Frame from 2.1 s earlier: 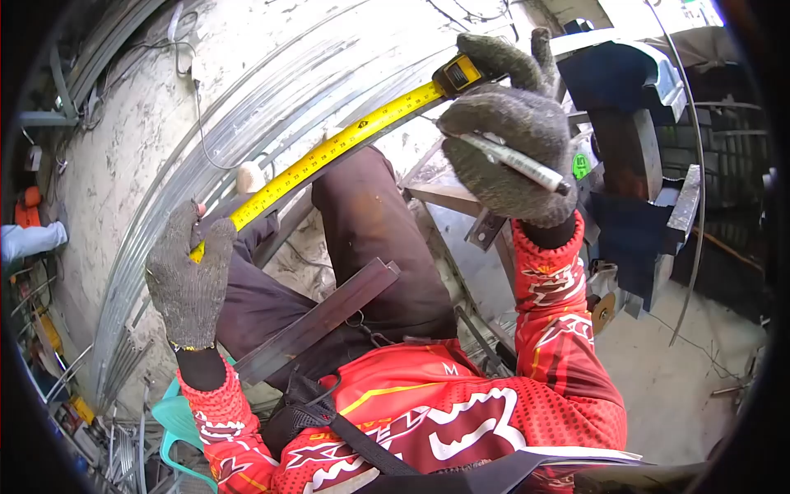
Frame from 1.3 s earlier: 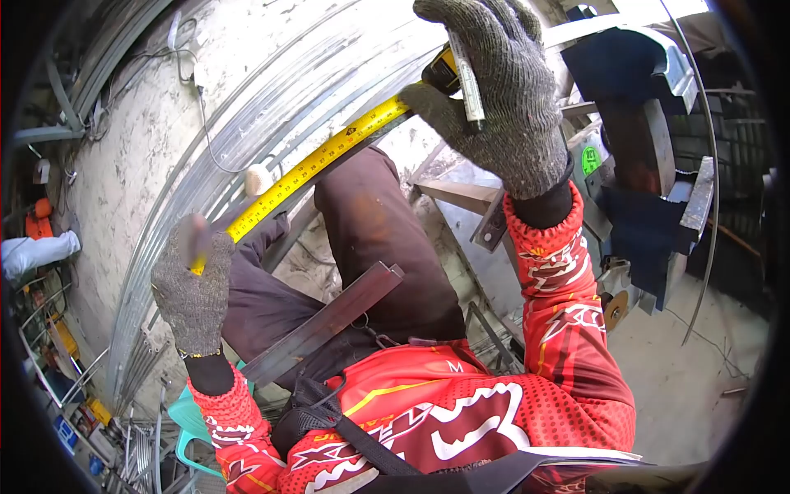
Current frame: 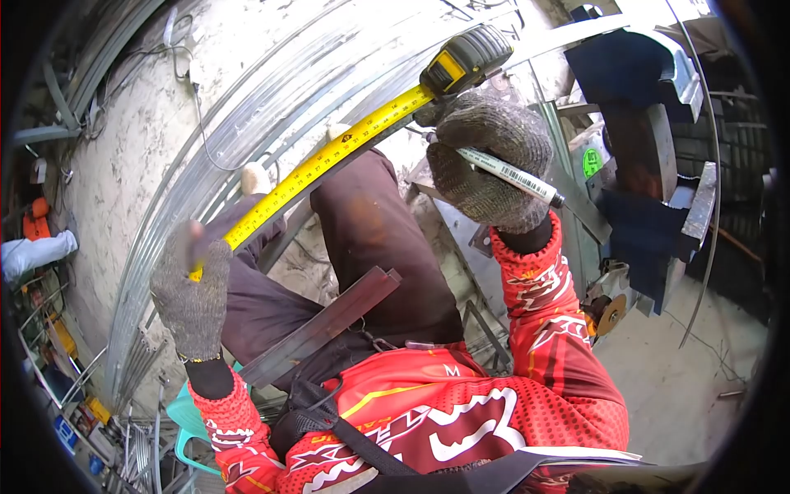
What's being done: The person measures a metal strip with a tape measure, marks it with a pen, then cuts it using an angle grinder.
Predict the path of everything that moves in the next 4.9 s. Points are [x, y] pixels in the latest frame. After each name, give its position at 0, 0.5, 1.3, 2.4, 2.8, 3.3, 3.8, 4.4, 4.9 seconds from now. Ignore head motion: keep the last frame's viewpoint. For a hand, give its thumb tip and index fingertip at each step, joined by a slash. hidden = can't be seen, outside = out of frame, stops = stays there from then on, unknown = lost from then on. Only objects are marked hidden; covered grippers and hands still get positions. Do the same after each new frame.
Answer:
yellow and black tape measure: [467, 62] [468, 66] [466, 64] [463, 65] [462, 65] [459, 65] [460, 58] [442, 68] [448, 64]
white marker pen: [504, 172] [500, 172] [493, 176] [495, 180] [489, 179] [528, 192] [513, 91] [485, 88] [478, 86]
long curved metal strip: [401, 125] [400, 127] [397, 126] [395, 127] [394, 127] [400, 121] [388, 121] [367, 132] [373, 124]
right hand: [429, 152]/[440, 133] [419, 152]/[435, 132] [422, 150]/[432, 135] [424, 154]/[438, 143] [421, 152]/[435, 140] [446, 161]/[461, 143] [442, 88]/[481, 22] [428, 94]/[467, 28] [423, 89]/[456, 25]

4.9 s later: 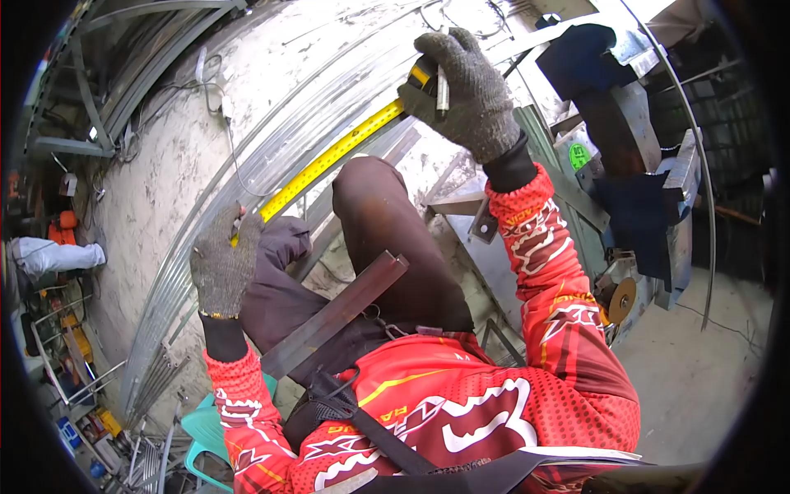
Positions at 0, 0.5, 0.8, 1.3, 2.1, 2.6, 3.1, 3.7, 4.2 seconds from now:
yellow and black tape measure: [422, 77] [306, 166] [294, 164] [284, 100] [277, 91] [336, 76] hidden hidden hidden
white marker pen: [442, 86] [399, 81] [368, 79] [310, 79] [296, 60] [378, 58] [495, 131] [558, 186] [566, 183]
long curved metal strip: [380, 132] [325, 143] hidden hidden [410, 77] [332, 130] [412, 87] [432, 80] [408, 95]
metal try square: [570, 191] [570, 191] [570, 191] [570, 191] [570, 191] [570, 191] [570, 191] [528, 158] [526, 158]
left hand: [255, 218]/[238, 209] [261, 204]/[236, 184] [248, 202]/[222, 173] [244, 162]/[214, 130] [81, 166]/[103, 123] [254, 181]/[228, 138] [285, 192]/[260, 152] [283, 206]/[263, 179] [256, 222]/[240, 196]
right hand: [406, 94]/[420, 48] [425, 74]/[442, 51] [429, 59]/[442, 45] [287, 96]/[310, 56] [281, 93]/[305, 50] [331, 61]/[359, 37] [564, 230]/[580, 209] [554, 181]/[556, 173] [554, 186]/[565, 161]

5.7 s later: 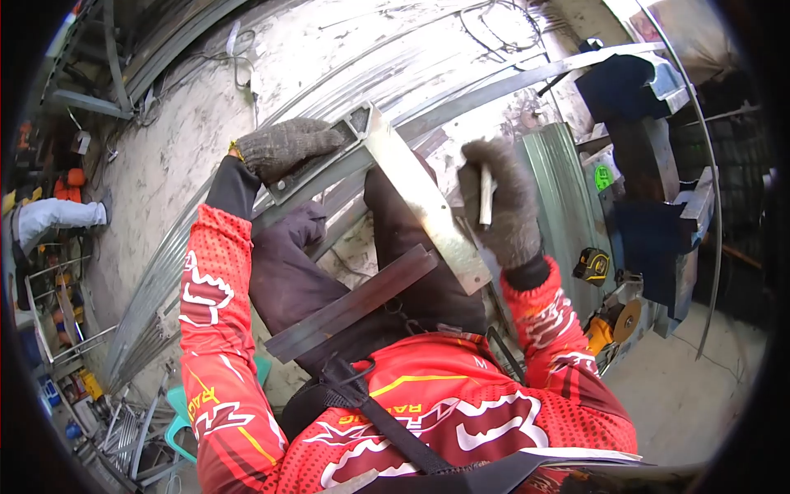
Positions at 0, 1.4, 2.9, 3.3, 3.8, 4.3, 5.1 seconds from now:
white marker pen: [486, 198] [444, 143] [471, 129] [462, 128] [456, 133] [449, 133] [471, 128]
long curved metal strip: [438, 116] [411, 135] [406, 133] [402, 138] [402, 138] [400, 137] [407, 132]
metal try square: [407, 173] [407, 190] stops
left hand: [334, 145]/[341, 144] [351, 146]/[352, 149] [349, 151]/[354, 146] [353, 139]/[353, 147] stops
right hand: [460, 177]/[462, 156] [424, 137]/[421, 108] [437, 126]/[434, 97] [432, 134]/[435, 114] [430, 137]/[434, 122] [421, 134]/[430, 125] [435, 137]/[440, 128]

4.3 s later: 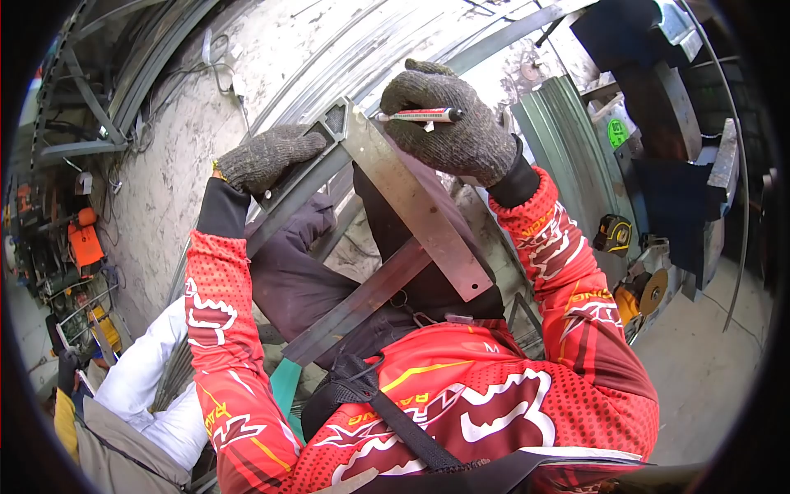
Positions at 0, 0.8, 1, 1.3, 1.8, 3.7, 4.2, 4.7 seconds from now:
white marker pen: [420, 116] [443, 106] [427, 107] [420, 110] [451, 100] hidden hidden hidden
metal try square: [395, 177] [395, 176] [395, 176] [395, 176] [394, 176] [545, 195] [549, 188] [556, 177]
left hand: [321, 135]/[329, 146] [322, 137]/[330, 145] [321, 141]/[327, 143] [319, 161]/[325, 139] [321, 137]/[328, 147] [418, 11]/outside unknown
right hand: [388, 124]/[396, 111] [401, 125]/[407, 113] [396, 121]/[396, 105] [391, 123]/[394, 106] [402, 115]/[402, 108] [542, 98]/[541, 80] unknown

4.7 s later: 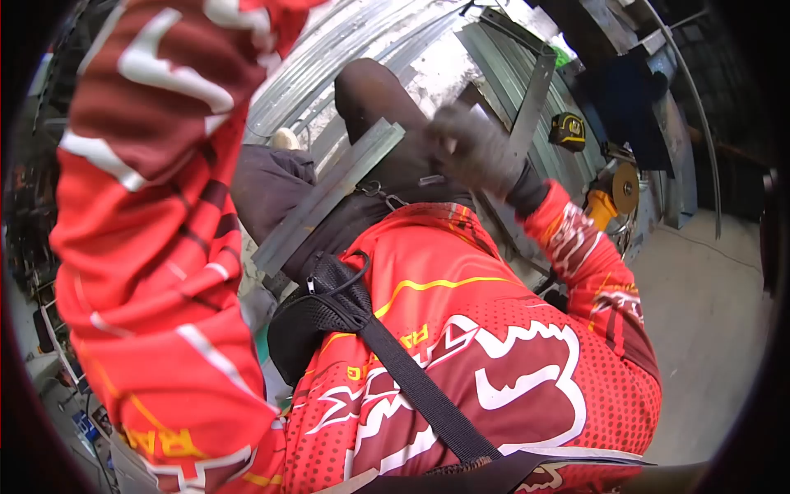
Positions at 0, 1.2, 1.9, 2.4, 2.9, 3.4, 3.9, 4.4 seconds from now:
white marker pen: hidden [436, 108] [240, 12] hidden hidden hidden [206, 9] [210, 69]
bunch of short metal bars: [328, 198] [345, 193] [316, 222] [211, 286] [124, 393] [92, 414] [125, 216] [190, 264]
metal grille frame with slats: hidden hidden outside outside outside outside outside [282, 437]
left hand: outside [381, 214]/[383, 205] [375, 141]/[377, 142] [252, 188]/[269, 199] [187, 197]/[224, 179] [212, 212]/[227, 171] [448, 354]/[444, 355] [431, 319]/[427, 331]
right hand: [440, 168]/[429, 154] [456, 172]/[440, 151] [273, 35]/[248, 33] [112, 66]/[109, 58] [127, 152]/[134, 165] [127, 119]/[144, 96] outside [239, 67]/[234, 47]

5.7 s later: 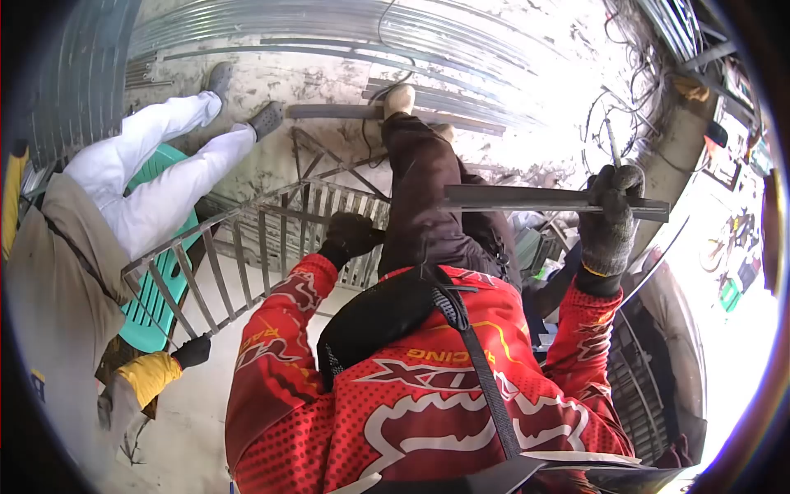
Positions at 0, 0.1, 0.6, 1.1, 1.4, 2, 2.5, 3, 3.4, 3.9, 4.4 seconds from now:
white marker pen: [614, 148] [625, 164] [628, 173] [604, 152] [592, 142] [569, 122] [549, 105] [569, 191] [561, 171] [568, 152] [565, 202]
bunch of short metal bars: [555, 203] [566, 211] [571, 209] [530, 175] [523, 173] [497, 146] [503, 135] [528, 200] [525, 187] [540, 170] [539, 224]
metal grille frame with slats: [265, 247] [266, 252] [270, 241] [249, 227] [223, 252] [268, 249] [256, 261] [254, 228] [332, 185] [395, 182] [482, 182]
left hand: [388, 243]/[369, 233] [389, 239]/[366, 234] [382, 216]/[353, 215] [361, 204]/[332, 213] [353, 191]/[327, 197] [231, 255]/[222, 263] [229, 263]/[232, 267] [229, 212]/[223, 208] [319, 209]/[315, 193] [465, 132]/[474, 91] [492, 88]/[498, 52]
right hand: [607, 196]/[619, 184] [617, 210]/[628, 199] [617, 208]/[626, 204] [584, 174]/[594, 173] [579, 170]/[586, 167] [546, 136]/[557, 131] [535, 134]/[550, 130] [542, 197]/[551, 200] [536, 177]/[545, 177] [537, 160]/[548, 162] [539, 211]/[549, 211]

